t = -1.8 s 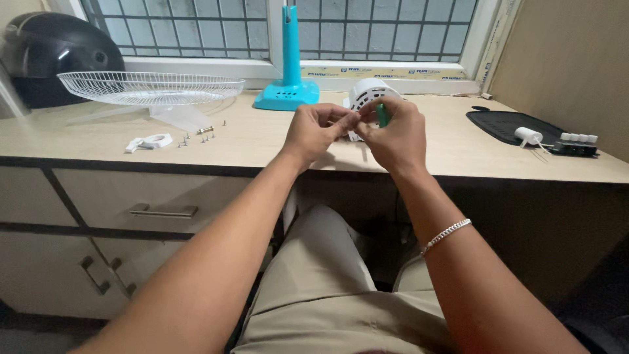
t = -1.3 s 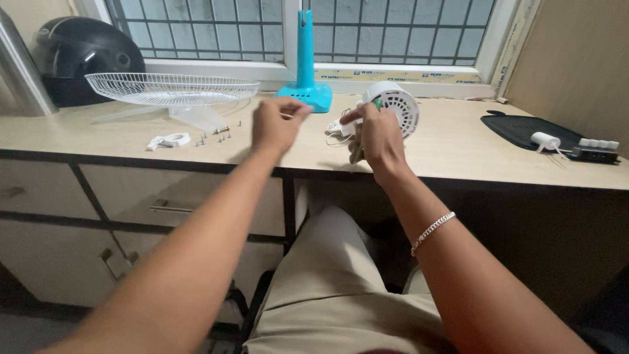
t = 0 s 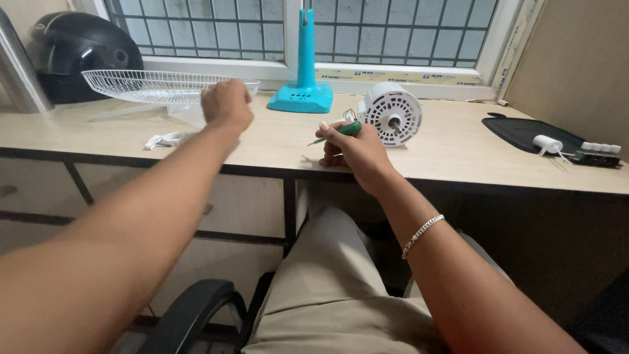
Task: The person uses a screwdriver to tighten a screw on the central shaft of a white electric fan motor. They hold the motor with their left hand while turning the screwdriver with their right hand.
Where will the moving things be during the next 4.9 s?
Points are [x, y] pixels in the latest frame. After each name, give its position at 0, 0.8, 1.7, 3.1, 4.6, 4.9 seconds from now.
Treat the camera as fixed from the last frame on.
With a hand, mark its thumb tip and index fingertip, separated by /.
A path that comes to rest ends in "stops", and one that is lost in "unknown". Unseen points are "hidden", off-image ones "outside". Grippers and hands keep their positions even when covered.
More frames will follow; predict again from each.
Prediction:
green-handled screwdriver: [341, 132] [441, 132] [418, 132] [414, 128] [418, 129] [420, 129]
left hand: [243, 106]/[249, 103] [368, 138]/[365, 107] [382, 147]/[386, 92] [372, 148]/[367, 95] [369, 146]/[364, 95] [369, 145]/[359, 104]
right hand: [323, 124]/[318, 138] [431, 120]/[425, 123] [425, 121]/[412, 135] [422, 120]/[409, 137] [408, 123]/[407, 125] [410, 127]/[412, 120]

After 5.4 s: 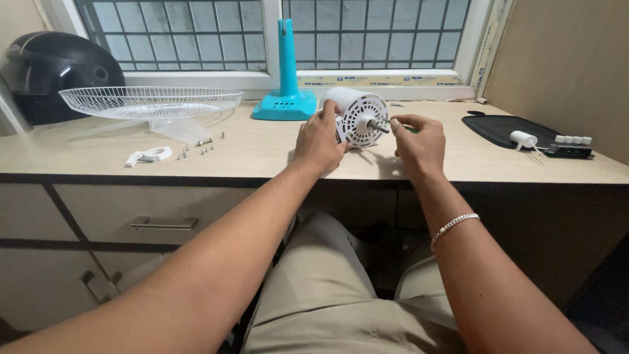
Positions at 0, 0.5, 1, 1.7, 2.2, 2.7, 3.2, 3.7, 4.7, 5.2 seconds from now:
white electric fan motor: [356, 117] [354, 115] [352, 113] [358, 121] [361, 129] stops
green-handled screwdriver: [405, 127] [397, 126] [403, 126] [415, 136] [422, 140] [423, 139] [423, 142] [415, 141] [425, 142] [425, 141]
left hand: [349, 146]/[336, 112] [358, 134]/[316, 100] [353, 149]/[317, 103] [349, 159]/[319, 112] [353, 167]/[333, 121] [355, 167]/[335, 128] [356, 167]/[336, 125] stops
right hand: [391, 123]/[392, 119] [395, 114]/[399, 127] [389, 120]/[393, 124] [403, 124]/[406, 132] [407, 123]/[413, 136] [409, 134]/[412, 132] [410, 130]/[417, 141] [414, 128]/[415, 146] [416, 130]/[419, 142] [406, 133]/[414, 139]

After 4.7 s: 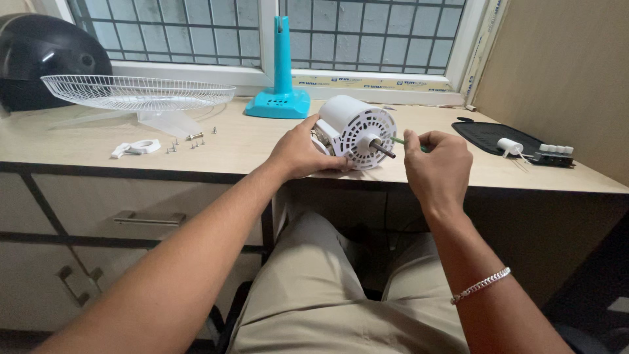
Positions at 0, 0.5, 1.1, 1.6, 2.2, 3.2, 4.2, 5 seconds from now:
white electric fan motor: [358, 132] [357, 132] [356, 131] [356, 130] [357, 130] [358, 132] [358, 131] [336, 123]
green-handled screwdriver: [417, 147] [416, 145] [415, 145] [405, 144] [407, 145] [411, 144] [411, 150] [376, 135]
left hand: [346, 167]/[326, 121] [345, 169]/[328, 123] [346, 170]/[330, 123] [345, 167]/[329, 123] [347, 168]/[331, 124] [345, 169]/[328, 125] [344, 160]/[323, 117] [356, 158]/[328, 151]
right hand: [409, 134]/[410, 146] [398, 136]/[406, 142] [395, 138]/[400, 137] [402, 134]/[398, 148] [396, 142]/[397, 135] [399, 132]/[406, 148] [403, 142]/[404, 141] [374, 129]/[366, 132]

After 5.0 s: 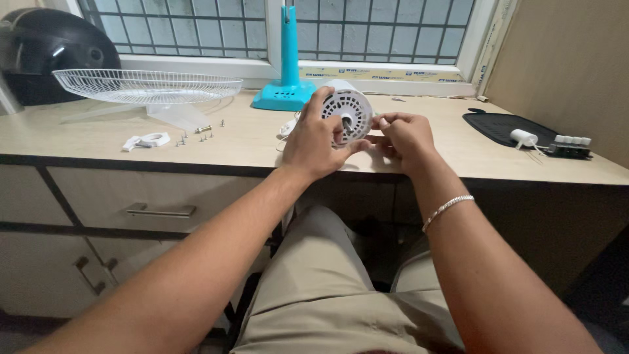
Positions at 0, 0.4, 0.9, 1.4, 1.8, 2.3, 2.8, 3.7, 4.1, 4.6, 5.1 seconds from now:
green-handled screwdriver: [383, 125] [383, 130] [380, 132] [382, 123] [376, 119] [366, 123] [366, 124] [366, 124] [364, 124] [363, 125] [370, 128]
left hand: [364, 148]/[335, 142] [367, 128]/[337, 127] [347, 124]/[336, 122] [358, 107]/[337, 129] [331, 95]/[344, 138] [344, 120]/[342, 131] [344, 123]/[342, 135] [342, 116]/[349, 136] stops
right hand: [382, 119]/[373, 121] [371, 131]/[366, 123] [369, 139]/[362, 119] [375, 134]/[371, 104] [372, 122]/[373, 115] [367, 121]/[366, 129] [367, 123]/[368, 124] [375, 125]/[363, 130] [370, 125]/[361, 132] [364, 124]/[360, 131] [359, 122]/[363, 118]

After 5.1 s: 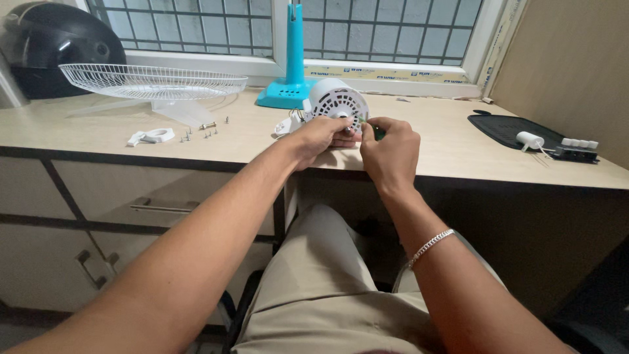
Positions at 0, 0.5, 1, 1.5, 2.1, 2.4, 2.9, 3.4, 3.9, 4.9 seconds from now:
right hand: [364, 122]/[368, 119] [359, 120]/[365, 127] [363, 122]/[362, 117] [365, 119]/[370, 117] [354, 120]/[359, 121] [344, 128]/[358, 119] [360, 121]/[362, 119] [361, 127]/[359, 118] [359, 122]/[364, 116] [361, 115]/[361, 124]

